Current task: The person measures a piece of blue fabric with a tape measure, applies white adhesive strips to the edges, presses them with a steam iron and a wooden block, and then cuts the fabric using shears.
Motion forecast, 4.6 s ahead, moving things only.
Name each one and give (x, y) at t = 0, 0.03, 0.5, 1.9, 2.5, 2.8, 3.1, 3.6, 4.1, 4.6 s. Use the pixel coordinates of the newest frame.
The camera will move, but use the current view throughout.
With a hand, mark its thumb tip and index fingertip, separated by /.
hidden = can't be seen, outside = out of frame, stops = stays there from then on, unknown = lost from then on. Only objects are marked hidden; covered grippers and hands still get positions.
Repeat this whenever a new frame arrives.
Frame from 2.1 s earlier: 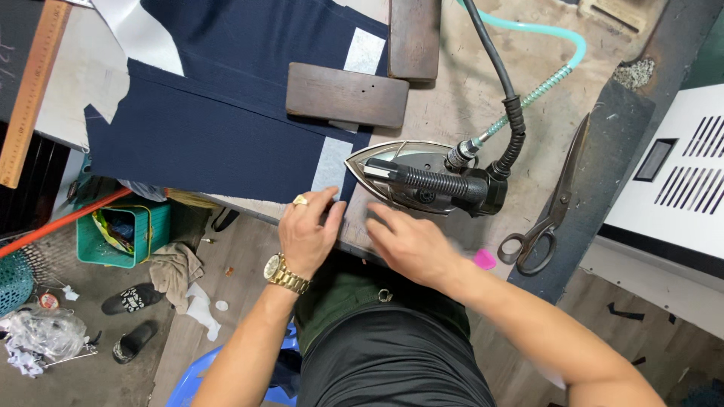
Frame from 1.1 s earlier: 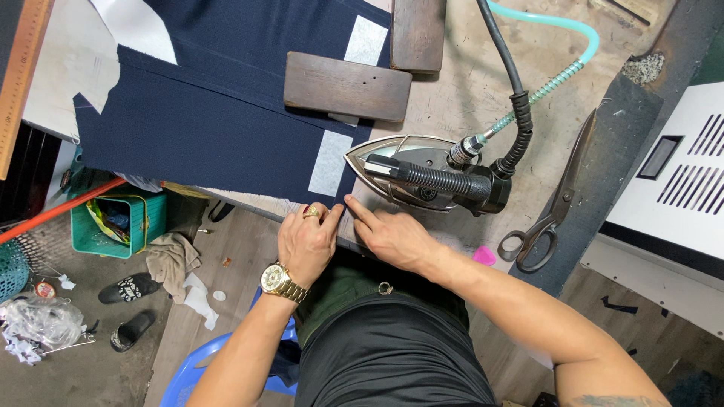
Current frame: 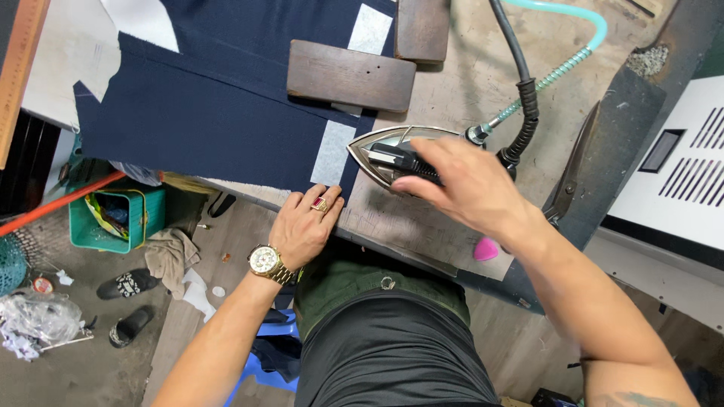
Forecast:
steam iron: (421, 162) (422, 161) (417, 174) (463, 181) (463, 181) (463, 181) (463, 181) (463, 181) (462, 181) (410, 165)
left hand: (336, 208)/(342, 201) (336, 209)/(342, 201) (332, 211)/(342, 201) (325, 194)/(332, 188) (325, 200)/(337, 192) (326, 197)/(339, 194) (329, 200)/(341, 195) (336, 207)/(345, 200) (341, 208)/(344, 205) (341, 212)/(338, 213)
right hand: (401, 177)/(412, 145) (397, 181)/(409, 146) (384, 198)/(400, 173) (354, 218)/(357, 210) (353, 234)/(349, 221) (356, 231)/(356, 223) (359, 231)/(357, 222) (358, 235)/(358, 227) (455, 186)/(467, 164) (397, 174)/(416, 155)

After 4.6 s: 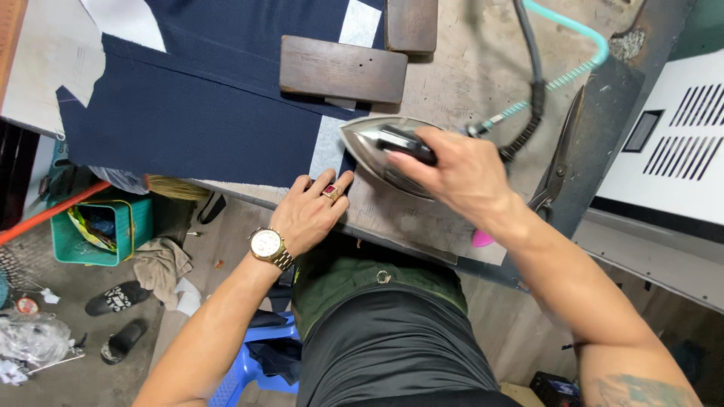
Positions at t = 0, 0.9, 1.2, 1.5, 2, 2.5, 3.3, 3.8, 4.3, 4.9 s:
steam iron: (407, 153) (387, 143) (388, 148) (391, 167) (391, 200) (387, 217) (417, 245) (395, 237) (391, 241) (388, 190)
left hand: (341, 204)/(338, 206) (337, 207)/(344, 198) (335, 208)/(343, 196) (306, 189)/(313, 181) (247, 165)/(253, 162) (267, 149)/(280, 148) (341, 191)/(342, 194) (334, 184)/(343, 186) (342, 151)/(348, 158) (273, 139)/(291, 140)
right hand: (397, 160)/(414, 142) (390, 175)/(370, 133) (355, 167)/(386, 147) (359, 201)/(388, 182) (353, 232)/(386, 218) (347, 245)/(380, 237) (393, 255)/(410, 249) (363, 243)/(387, 237) (362, 252)/(384, 244) (367, 179)/(381, 196)

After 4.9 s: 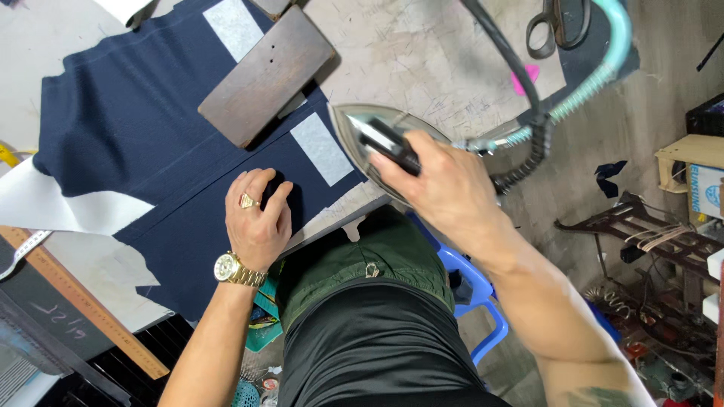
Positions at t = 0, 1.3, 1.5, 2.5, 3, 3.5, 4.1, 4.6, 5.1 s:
steam iron: (398, 147) (344, 174) (354, 176) (506, 124) outside outside outside stops
dark wooden block: (267, 77) (267, 77) (277, 67) (346, 145) (353, 153) (352, 144) (341, 143) (151, 289) outside
dark wooden block: (271, 6) (271, 6) (271, 6) (271, 6) (271, 6) (271, 6) (271, 6) outside outside
left hand: (279, 196)/(290, 186) (234, 174)/(224, 153) (271, 120)/(252, 82) (383, 147)/(319, 135) (370, 146)/(321, 136) (359, 145)/(319, 131) (397, 141)/(319, 133) (230, 249)/(160, 248) (76, 298)/(9, 314)
right hand: (373, 167)/(397, 163) (334, 234)/(361, 196) (344, 240)/(369, 203) (493, 133)/(488, 100) outside outside outside outside outside

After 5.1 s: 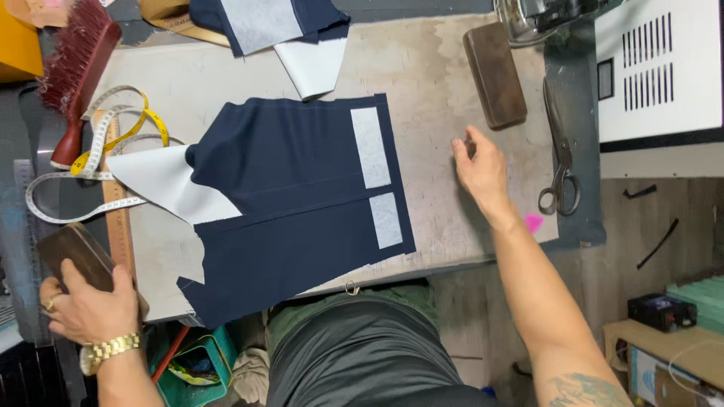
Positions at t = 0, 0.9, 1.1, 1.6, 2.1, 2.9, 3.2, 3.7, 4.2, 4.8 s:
dark wooden block: (86, 269) (124, 279) (124, 279) (124, 279) (124, 279) hidden hidden hidden hidden hidden
navy fabric panel with white strips: (292, 192) (292, 192) (297, 197) (329, 217) (289, 220) (314, 227) stops
large tailor's shears: (560, 161) (560, 161) (560, 161) (560, 161) (564, 166) (515, 201) (481, 192) (473, 185) stops
left hand: (131, 266)/(72, 259) (221, 283)/(193, 267) (220, 295)/(203, 284) (230, 286)/(223, 300) (302, 223)/(300, 213) (409, 202)/(409, 201) (415, 189)/(403, 181) (418, 196)/(417, 194) (412, 188)/(412, 186) (409, 188)/(410, 186)
right hand: (459, 139)/(466, 124) (404, 177)/(416, 163) (399, 184)/(411, 169) (426, 231)/(434, 220) (536, 198)/(538, 191) (547, 222)/(547, 227) (515, 203)/(521, 210) (505, 205)/(513, 205) stops

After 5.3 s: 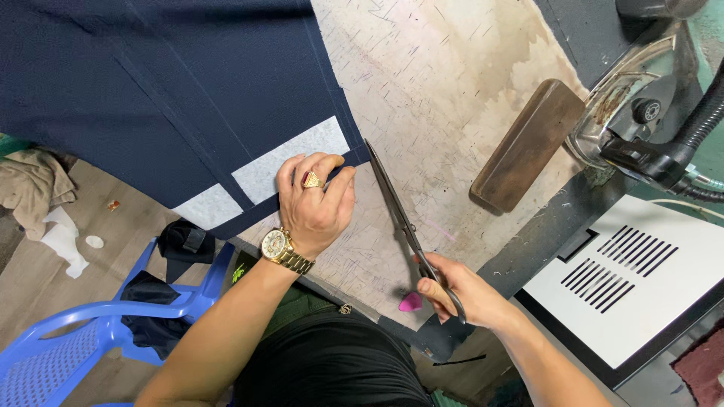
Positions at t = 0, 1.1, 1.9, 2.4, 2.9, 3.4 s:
left hand: (348, 173)/(351, 172) (352, 159)/(361, 162) (360, 162)/(362, 164) stops
right hand: (415, 284)/(415, 281) (427, 289)/(416, 282) (412, 283)/(405, 266) stops

